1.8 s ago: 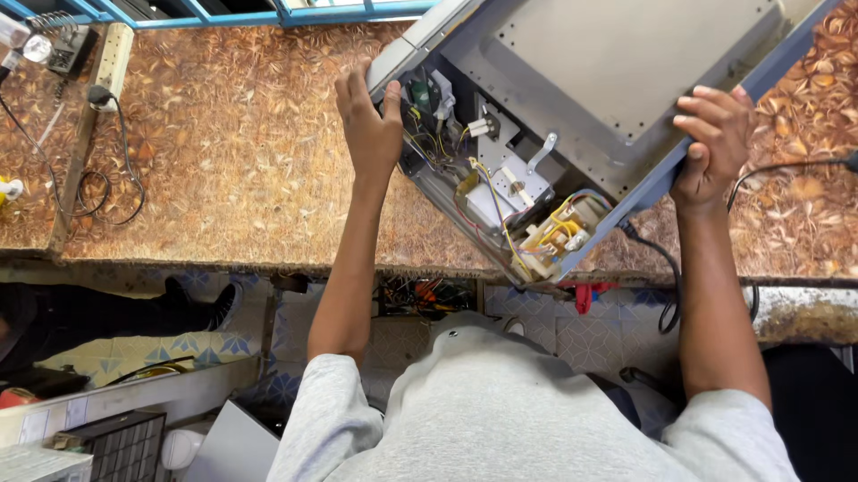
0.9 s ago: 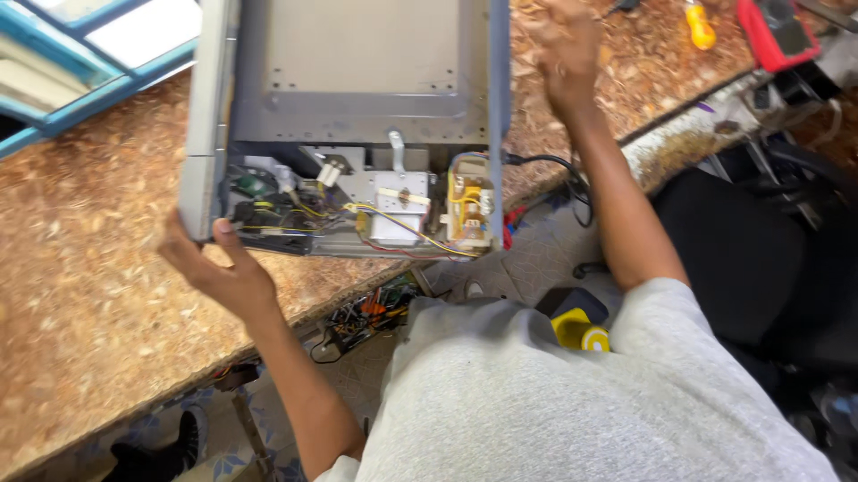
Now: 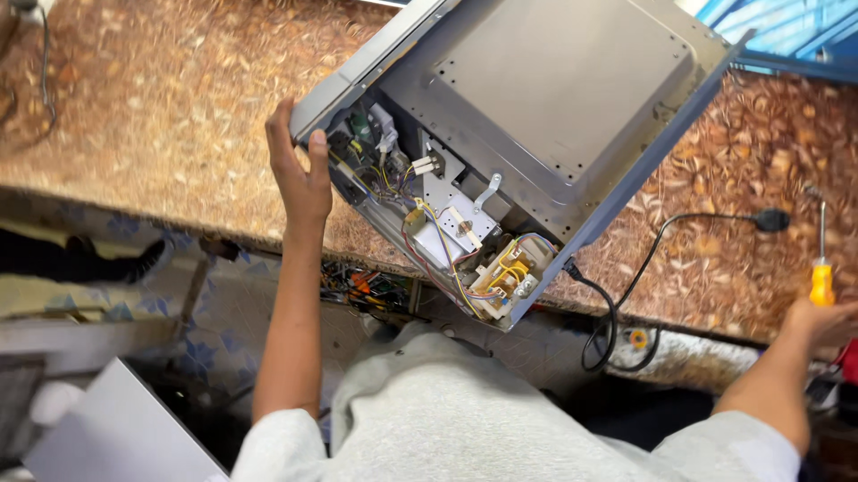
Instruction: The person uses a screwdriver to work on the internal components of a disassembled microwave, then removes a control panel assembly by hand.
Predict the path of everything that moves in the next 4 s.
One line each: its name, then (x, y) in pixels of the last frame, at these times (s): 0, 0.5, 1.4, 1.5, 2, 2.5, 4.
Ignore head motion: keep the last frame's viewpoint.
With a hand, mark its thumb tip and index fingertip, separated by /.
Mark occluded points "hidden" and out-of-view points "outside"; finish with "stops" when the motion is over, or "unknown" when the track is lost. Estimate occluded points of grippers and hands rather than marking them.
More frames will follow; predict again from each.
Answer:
open grey microwave oven: (516, 134) (516, 126) (469, 149) (471, 149) (470, 156) (474, 155) (477, 151)
yellow-handled screwdriver: (822, 273) (707, 254) (412, 203) (414, 196) (408, 182) (414, 180) (406, 169)
grey microwave control panel: (316, 110) (320, 96) (315, 96) (318, 97) (319, 98) (321, 96) (319, 89)
left hand: (317, 131)/(294, 98) (316, 123)/(295, 88) (314, 127)/(309, 101) stops

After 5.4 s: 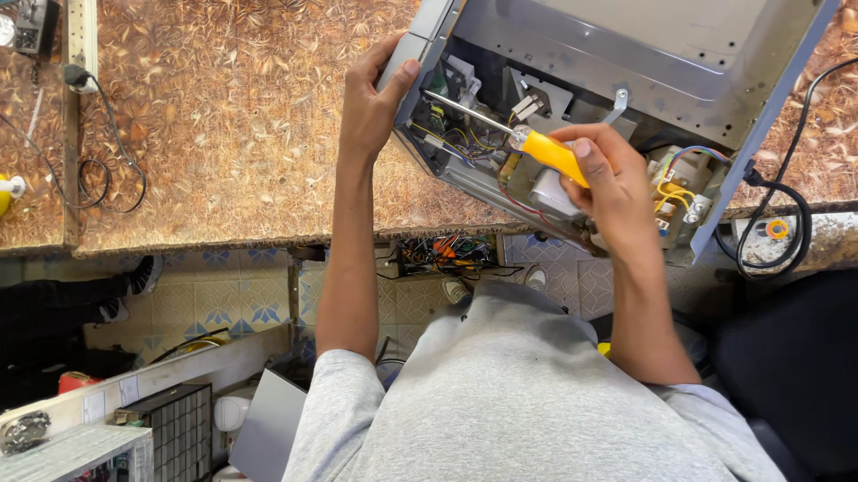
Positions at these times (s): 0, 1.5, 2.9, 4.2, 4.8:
yellow-handled screwdriver: (531, 141) (542, 135) (546, 138) (547, 131) (547, 131)
right hand: (582, 140)/(552, 142) (593, 154)/(590, 138) (592, 150)/(572, 138) (587, 148)/(583, 133) (587, 149)/(587, 136)

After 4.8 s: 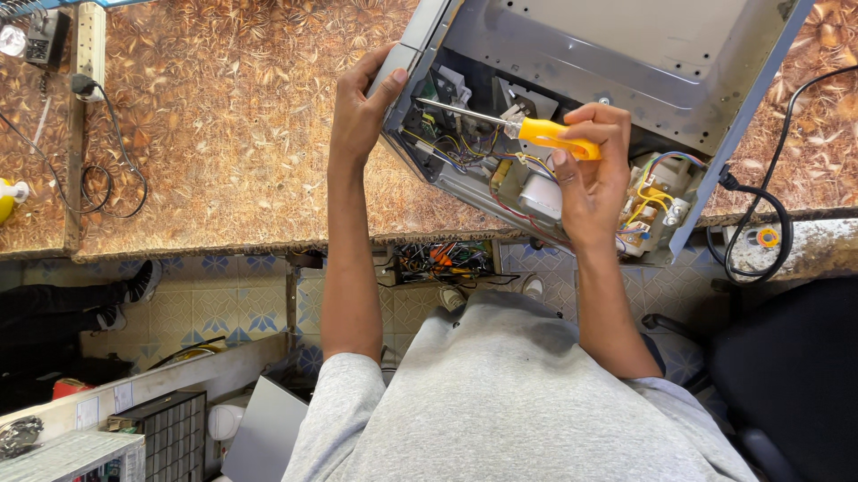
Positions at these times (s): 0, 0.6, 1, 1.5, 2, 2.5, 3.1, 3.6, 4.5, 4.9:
right hand: (563, 147)/(564, 135) (580, 145)/(575, 119) (568, 151)/(571, 132) (569, 147)/(572, 125) (573, 147)/(569, 126) (577, 151)/(567, 126) (581, 143)/(567, 138) (578, 149)/(569, 140) (560, 153)/(568, 133) (570, 155)/(572, 152)

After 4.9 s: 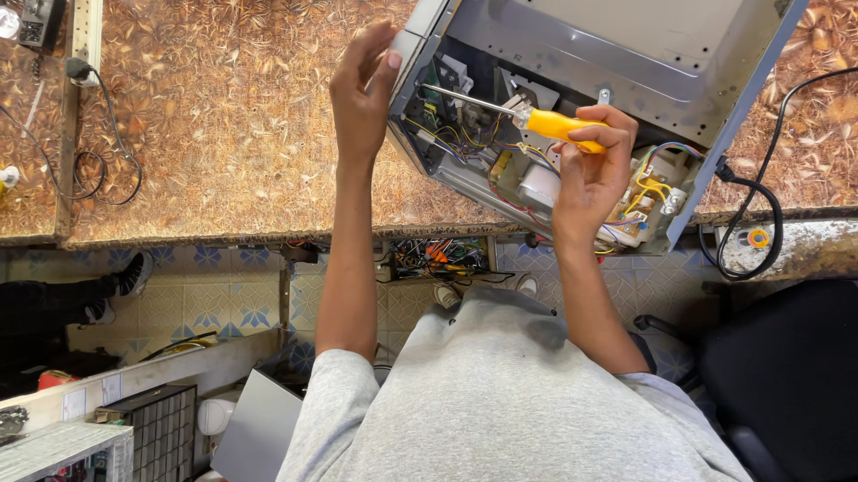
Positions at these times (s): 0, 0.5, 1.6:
yellow-handled screwdriver: (534, 120) (545, 128) (607, 201)
left hand: (402, 56)/(394, 28) (411, 97)/(422, 79) (462, 120)/(463, 113)
right hand: (571, 140)/(574, 138) (581, 151)/(584, 150) (659, 236)/(683, 224)

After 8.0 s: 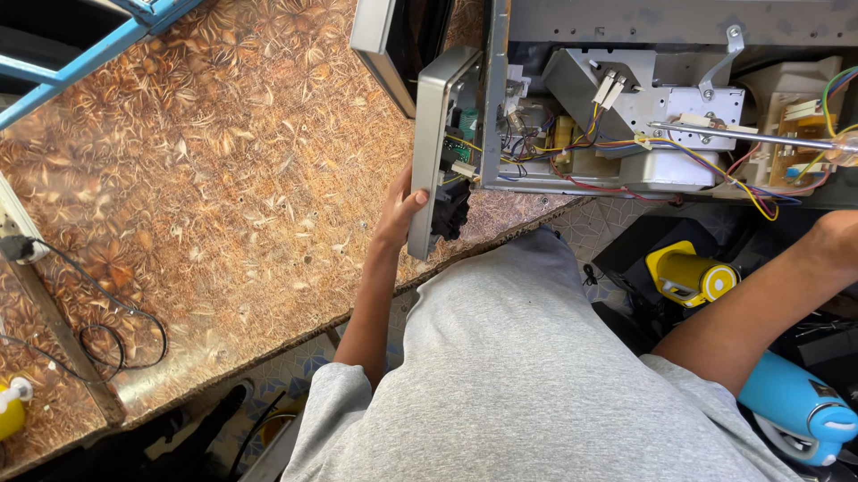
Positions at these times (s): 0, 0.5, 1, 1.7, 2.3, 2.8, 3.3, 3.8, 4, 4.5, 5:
yellow-handled screwdriver: hidden hidden (779, 223) (482, 216) (469, 207) stops
grey microwave control panel: (440, 150) (435, 194) (423, 205) (421, 211) (418, 205) (427, 194) (422, 203) (417, 202) (418, 201) (418, 198) (420, 192)
left hand: (427, 199)/(425, 149) (419, 200)/(443, 214) (405, 210)/(429, 227) (408, 213)/(435, 222) (410, 208)/(432, 218) (408, 200)/(427, 207) (399, 209)/(413, 192) (410, 197)/(437, 214) (414, 197)/(437, 211) (410, 191)/(436, 213) (419, 187)/(436, 195)

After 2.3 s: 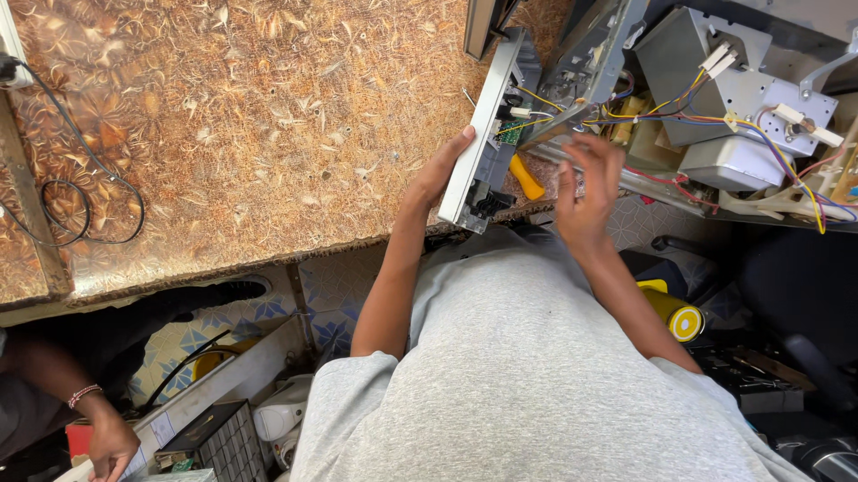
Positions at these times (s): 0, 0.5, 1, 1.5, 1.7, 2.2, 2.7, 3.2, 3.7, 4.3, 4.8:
grey microwave control panel: (485, 131) (485, 131) (483, 134) (486, 127) (487, 126) (489, 123) (489, 120) (486, 116) (484, 115) (495, 121) (514, 80)
left hand: (481, 128)/(491, 152) (468, 130)/(478, 147) (468, 127)/(470, 126) (486, 116)/(497, 149) (489, 117)/(499, 146) (488, 109)/(498, 147) (497, 108)/(499, 131) (490, 112)/(491, 114) (475, 112)/(477, 115) (501, 113)/(500, 127) (532, 118)/(493, 68)
right hand: (569, 160)/(559, 147) (539, 117)/(532, 102) (522, 119)/(533, 120) (524, 109)/(540, 111) (527, 107)/(543, 113) (528, 104)/(543, 113) (520, 108)/(539, 105) (522, 104)/(538, 107) (521, 106)/(539, 106) (518, 109)/(538, 104) (528, 96)/(544, 106)

